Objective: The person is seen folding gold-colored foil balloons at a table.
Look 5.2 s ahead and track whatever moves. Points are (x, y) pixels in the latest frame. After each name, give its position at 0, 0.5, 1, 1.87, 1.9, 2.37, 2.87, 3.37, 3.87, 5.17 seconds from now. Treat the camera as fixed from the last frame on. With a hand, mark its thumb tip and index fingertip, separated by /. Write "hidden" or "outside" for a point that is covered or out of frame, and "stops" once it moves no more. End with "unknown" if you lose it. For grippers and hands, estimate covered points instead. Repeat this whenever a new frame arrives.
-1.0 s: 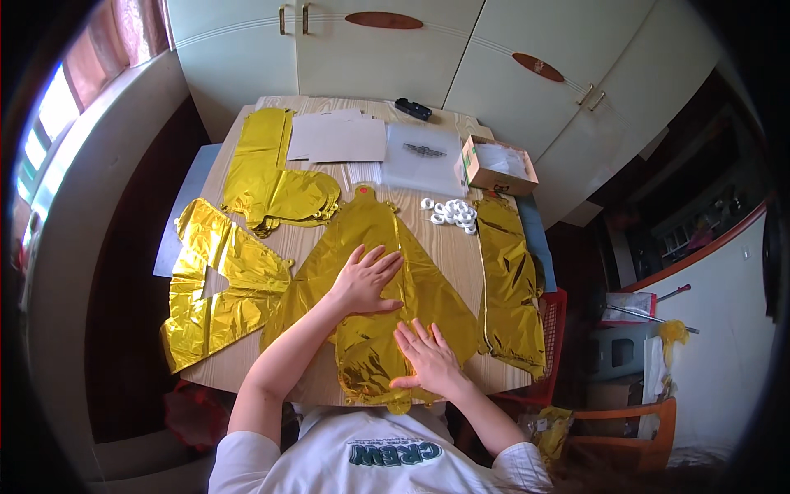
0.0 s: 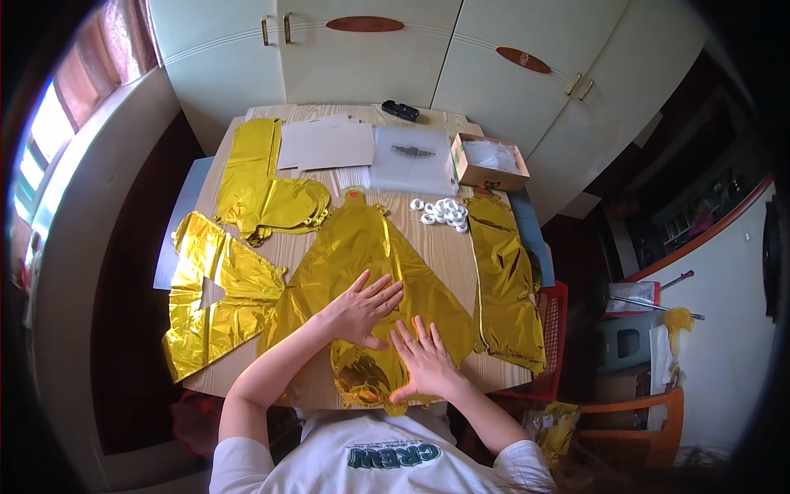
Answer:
right hand: (392, 399)/(395, 330) (421, 359)/(442, 338) (402, 385)/(418, 386) (397, 385)/(396, 372) (402, 379)/(401, 366) (405, 374)/(404, 352) (405, 373)/(402, 353) (401, 381)/(401, 345) (404, 402)/(401, 336) (413, 341)/(411, 312)

